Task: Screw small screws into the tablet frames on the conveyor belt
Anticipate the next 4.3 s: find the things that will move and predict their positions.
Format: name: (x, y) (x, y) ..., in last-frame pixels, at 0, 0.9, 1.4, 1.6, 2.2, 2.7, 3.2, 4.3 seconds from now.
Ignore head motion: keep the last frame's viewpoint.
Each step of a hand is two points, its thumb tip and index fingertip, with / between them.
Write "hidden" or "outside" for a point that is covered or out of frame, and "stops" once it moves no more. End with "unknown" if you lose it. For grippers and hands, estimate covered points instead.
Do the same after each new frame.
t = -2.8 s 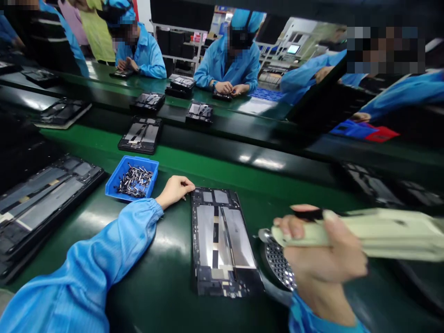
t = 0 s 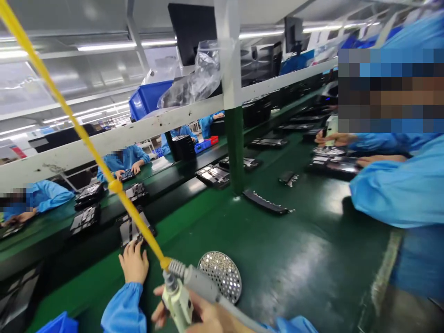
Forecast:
round perforated metal screw tray: (220, 277) (217, 284) (227, 286) (221, 281) (222, 328) outside outside (197, 332)
black tablet frame: (135, 229) (97, 261) stops
left hand: (142, 251)/(145, 244) outside outside outside (198, 281)/(207, 271) (177, 290)/(198, 280) (176, 294)/(202, 285) (174, 302)/(197, 284)

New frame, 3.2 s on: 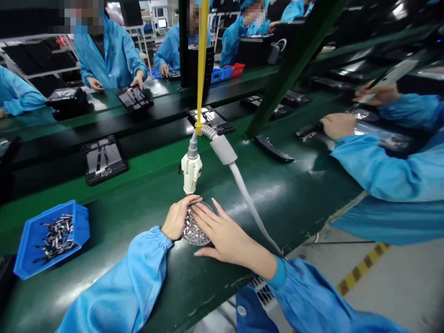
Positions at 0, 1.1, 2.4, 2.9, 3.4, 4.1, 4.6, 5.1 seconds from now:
round perforated metal screw tray: (198, 224) (192, 221) (223, 247) (210, 234) (205, 223) (194, 221) stops
left hand: (182, 200)/(199, 197) (181, 204)/(197, 196) (198, 239)/(205, 214) (203, 225)/(210, 203) (218, 243)/(219, 217) (220, 268)/(220, 232) (227, 259)/(223, 220) (227, 254)/(222, 211)
right hand: (192, 256)/(189, 217) (187, 252)/(190, 205) (209, 260)/(201, 226) (207, 255)/(203, 210) (215, 250)/(222, 203) (214, 245)/(223, 205) (215, 244)/(228, 203) (215, 243)/(230, 203)

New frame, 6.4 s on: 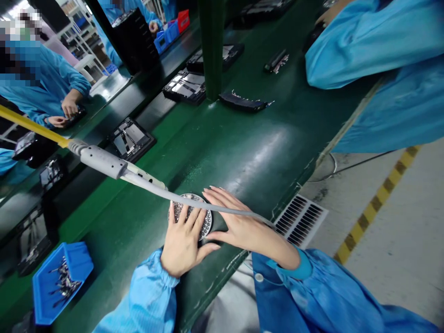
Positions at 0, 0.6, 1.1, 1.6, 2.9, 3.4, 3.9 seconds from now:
cream electric screwdriver: (144, 178) (144, 178) hidden hidden (187, 163) (185, 164) (181, 177)
round perforated metal screw tray: (192, 217) (190, 219) (193, 208) (198, 200) (205, 203) stops
black tablet frame: (130, 141) (130, 141) (130, 141) (100, 161) (163, 224) stops
left hand: (217, 243)/(206, 207) (194, 251)/(180, 215) (115, 167)/(111, 170) (105, 156)/(104, 159) (96, 266)/(95, 267) unknown
right hand: (207, 232)/(201, 191) (205, 240)/(193, 194) (194, 221)/(186, 191) (197, 213)/(197, 184) (161, 180)/(173, 184) (159, 183)/(172, 184) (152, 195)/(160, 195)

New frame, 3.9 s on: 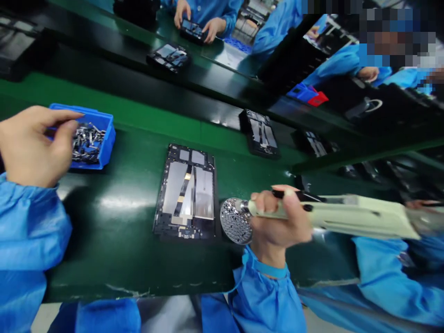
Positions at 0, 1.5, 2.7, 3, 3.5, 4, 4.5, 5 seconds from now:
cream electric screwdriver: (333, 216) (376, 242) (301, 200) (299, 202) (297, 200) (289, 199) (343, 194) (248, 111)
small flex cable part: (82, 116) (195, 193) (182, 141) (181, 140) (181, 142) (180, 142) (175, 144) (173, 145)
left hand: (75, 122)/(79, 112) (187, 196)/(198, 194) (179, 141)/(176, 142) (177, 141)/(175, 143) (177, 142)/(176, 143) (176, 142)/(175, 143) (173, 142)/(172, 145) (170, 143)/(170, 146)
right hand: (279, 192)/(269, 194) (305, 219)/(288, 214) (257, 187)/(251, 191) (258, 187)/(251, 190) (259, 186)/(254, 197) (252, 185)/(249, 195) (290, 173)/(275, 177) (196, 108)/(198, 123)

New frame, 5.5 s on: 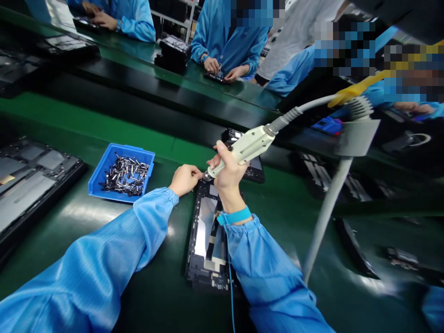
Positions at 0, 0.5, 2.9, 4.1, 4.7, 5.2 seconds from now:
cream electric screwdriver: (243, 151) (237, 151) outside (386, 261) (372, 242) (366, 242)
black tablet frame: (210, 233) (210, 233) hidden (131, 108) stops
black tablet frame: (250, 162) (250, 162) (250, 162) (221, 140) (243, 267) (236, 265)
right hand: (217, 143)/(218, 154) (212, 145)/(215, 159) (414, 281)/(391, 274) (359, 241)/(333, 238) (338, 220)/(325, 231) (330, 218)/(321, 230)

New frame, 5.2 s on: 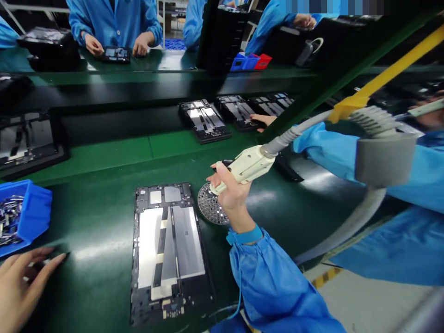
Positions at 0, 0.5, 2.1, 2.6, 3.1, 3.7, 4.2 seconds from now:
cream electric screwdriver: (244, 169) (237, 170) hidden (251, 177) (245, 174) (255, 177) (149, 156)
small flex cable part: (55, 254) (62, 262) (165, 229) (134, 196) (137, 179) (131, 187) (134, 191)

